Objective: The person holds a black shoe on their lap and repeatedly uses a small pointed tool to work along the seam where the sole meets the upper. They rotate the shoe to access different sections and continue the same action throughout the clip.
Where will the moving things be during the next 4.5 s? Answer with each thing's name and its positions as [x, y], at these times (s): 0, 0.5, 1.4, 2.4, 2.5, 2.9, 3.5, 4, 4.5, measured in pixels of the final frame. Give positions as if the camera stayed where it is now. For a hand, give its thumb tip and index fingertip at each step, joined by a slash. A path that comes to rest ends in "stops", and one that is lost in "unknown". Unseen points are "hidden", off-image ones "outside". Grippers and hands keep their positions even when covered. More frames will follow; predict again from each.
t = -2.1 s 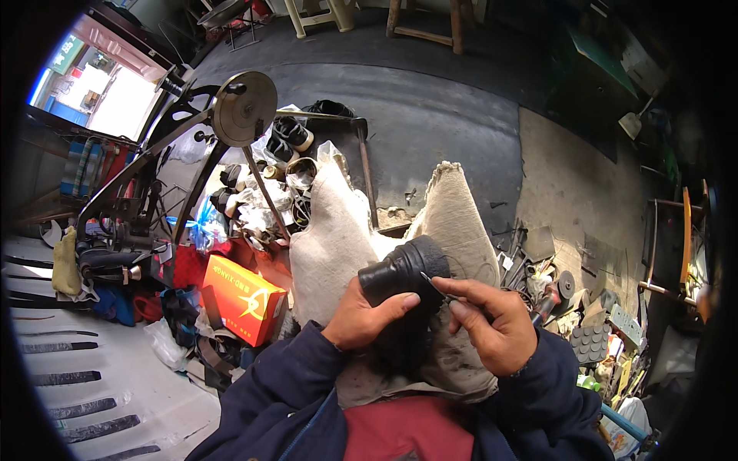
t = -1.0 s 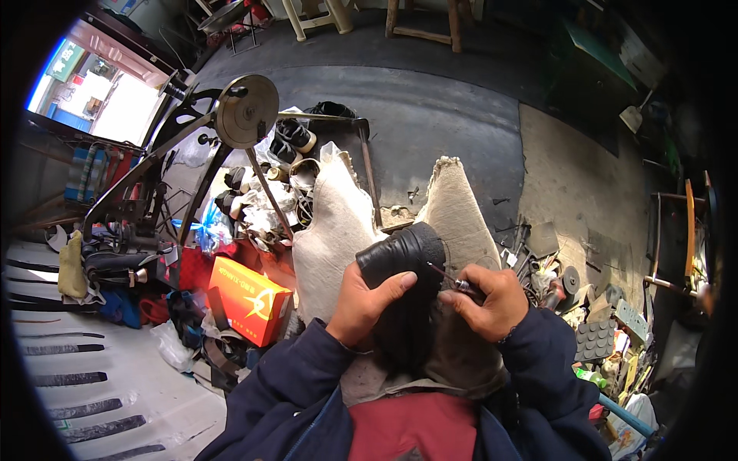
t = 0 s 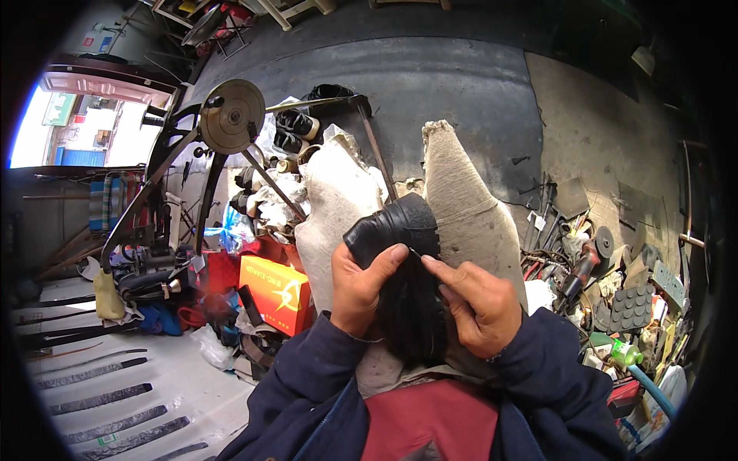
black leather shoe: [406, 271] [406, 272] [420, 270] [410, 300] [381, 323] [412, 302] [409, 303] [409, 294] [403, 286]
small pointed stitching awl: [431, 269] [432, 261] [450, 240] [502, 252] [503, 251] [503, 245] [490, 247] [507, 224] [464, 277]
left hand: [403, 248]/[403, 236] [405, 265]/[407, 233] [437, 257]/[448, 226] [412, 277]/[408, 285] [371, 279]/[377, 286] [409, 271]/[408, 265] [418, 270]/[421, 256] [428, 278]/[423, 274] [407, 263]/[408, 257]
right hand: [450, 293]/[429, 258] [459, 284]/[428, 251] [463, 245]/[443, 241] [500, 261]/[505, 248] [502, 259]/[507, 246] [499, 260]/[504, 240] [475, 258]/[494, 240] [483, 244]/[518, 226] [473, 292]/[433, 232]

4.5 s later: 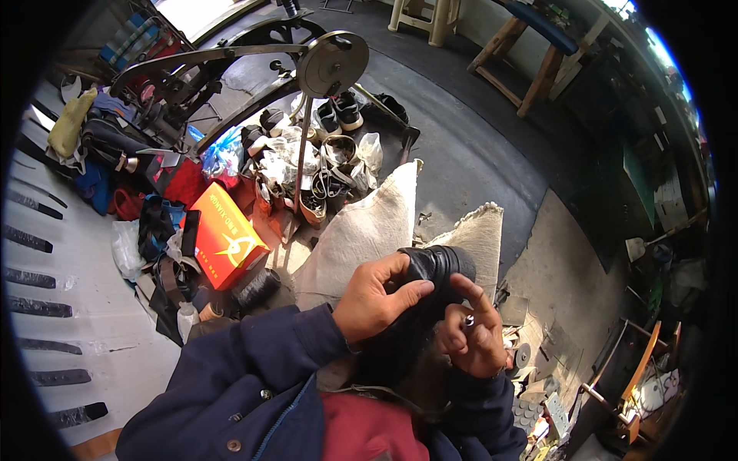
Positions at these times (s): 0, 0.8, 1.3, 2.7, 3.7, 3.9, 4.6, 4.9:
small pointed stitching awl: [468, 320] [476, 291] [471, 295] [487, 291] [451, 322] [463, 323] [490, 312] [495, 310]
thin dark thread: hidden hidden [448, 284] hidden [441, 288] [359, 251] [339, 257] hidden
left hand: [428, 289]/[426, 285] [316, 229]/[298, 249] [417, 300]/[423, 292] [431, 257]/[431, 240] [377, 217]/[391, 226] [281, 171]/[305, 183] [258, 202]/[270, 210] [260, 210]/[258, 207]
right hand: [480, 333]/[453, 278] [434, 297]/[468, 289] [454, 300]/[462, 298] [467, 301]/[476, 279] [433, 314]/[431, 332] [451, 315]/[445, 333] [482, 306]/[472, 326] [486, 300]/[472, 321]

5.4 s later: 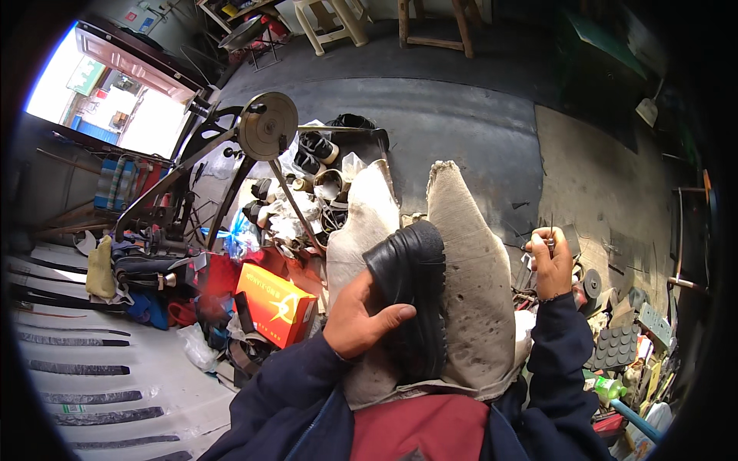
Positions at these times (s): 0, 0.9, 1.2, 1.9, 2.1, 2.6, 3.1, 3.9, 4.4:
black leather shoe: [412, 296] [412, 292] [412, 291] [415, 290] [415, 291] [413, 289] [412, 288] [418, 292] [433, 289]
small pointed stitching awl: [550, 239] [436, 258] [437, 262] [452, 258] [457, 256] [461, 274] [436, 277] [453, 266] [452, 261]
left hand: [412, 309]/[406, 261] [420, 261]/[425, 237] [420, 263]/[425, 239] [422, 264]/[428, 237] [422, 264]/[428, 236] [418, 261]/[423, 243] [417, 262]/[421, 246] [424, 281]/[439, 245] [438, 278]/[449, 253]
right hand: [538, 233]/[534, 236] [457, 280]/[436, 249] [444, 278]/[431, 251] [449, 267]/[444, 236] [450, 267]/[458, 244] [469, 291]/[459, 257] [456, 301]/[437, 270] [470, 275]/[449, 265] [457, 264]/[444, 258]

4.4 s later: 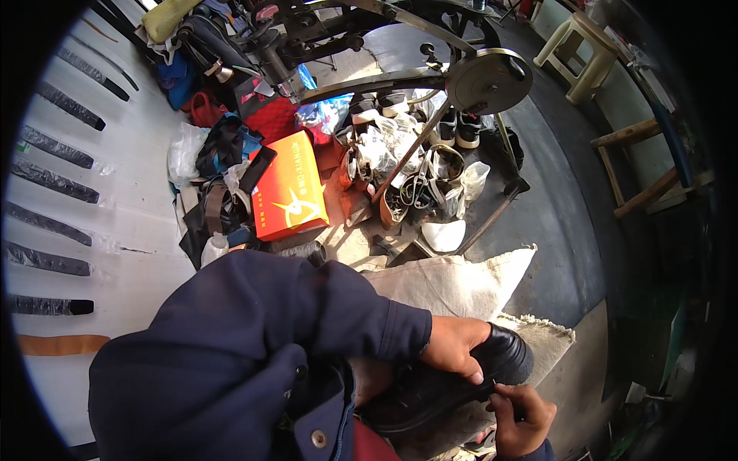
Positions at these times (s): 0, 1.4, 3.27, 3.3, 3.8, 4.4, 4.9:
black leather shoe: [455, 378] [440, 401] [448, 386] [447, 386] [448, 387] [445, 384] [443, 380]
small pointed stitching awl: [496, 390] [496, 407] [476, 418] [479, 417] [469, 423] [489, 417] [495, 397]
thin dark thread: hidden hidden hidden hidden [488, 400] [492, 398] [442, 316]
left hand: [474, 386]/[495, 372] [460, 375]/[465, 370] [474, 371]/[487, 359] [475, 365]/[488, 359] [468, 390]/[479, 367] [449, 375]/[451, 358] [426, 183]/[404, 223]
right hand: [496, 394]/[495, 382] [488, 411]/[496, 405] [498, 447]/[509, 384] [498, 442]/[502, 381] [467, 433]/[453, 439] [460, 407]/[475, 420] [457, 383]/[489, 393]

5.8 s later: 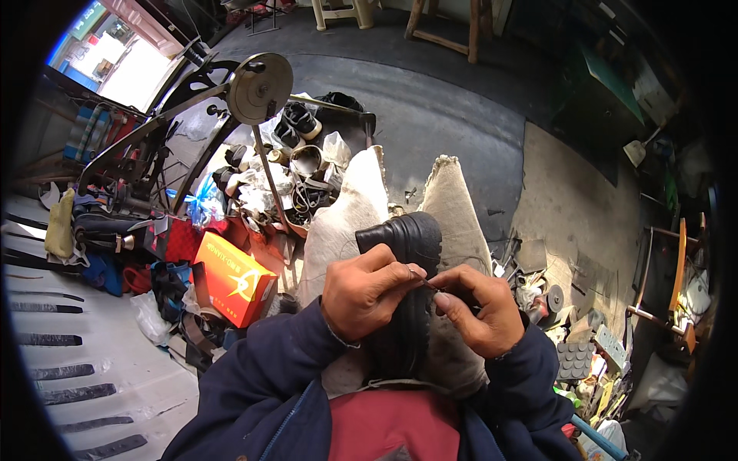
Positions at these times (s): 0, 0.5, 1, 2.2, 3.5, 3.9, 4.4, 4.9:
small pointed stitching awl: [438, 290] [456, 279] [470, 269] [446, 295] [492, 255] [431, 264] [422, 262] [423, 262]
thin dark thread: [424, 280] [459, 257] hidden [317, 229] hidden hidden hidden hidden
left hand: [413, 281]/[416, 273] [402, 260]/[401, 258] [367, 243]/[381, 257] [207, 168]/[221, 180] [411, 294]/[411, 252] [409, 265]/[413, 232] stops
right hand: [441, 300]/[437, 284] [501, 269]/[493, 272] [449, 283]/[454, 258] [428, 291]/[442, 303] [492, 259]/[489, 242] [440, 290]/[433, 254] [438, 286]/[424, 252] [442, 284]/[425, 253]

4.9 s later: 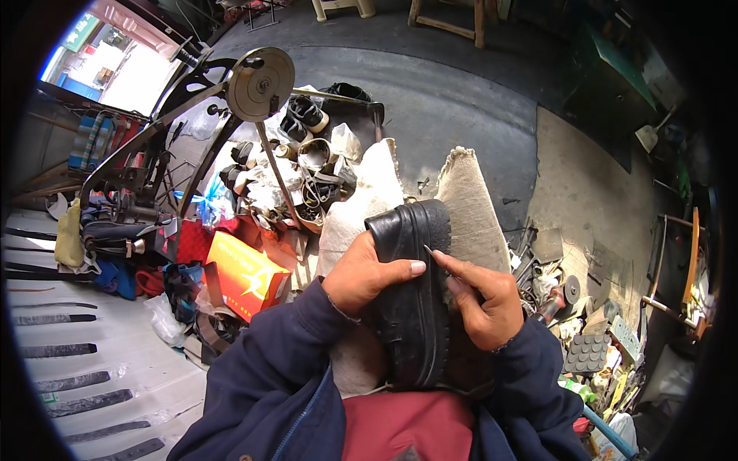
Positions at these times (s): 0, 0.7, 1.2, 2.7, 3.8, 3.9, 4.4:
right hand: [459, 284]/[441, 252] [440, 279]/[434, 248] [447, 277]/[436, 254] [458, 289]/[445, 260] [456, 287]/[436, 256] [459, 287]/[438, 258] [459, 280]/[442, 252]

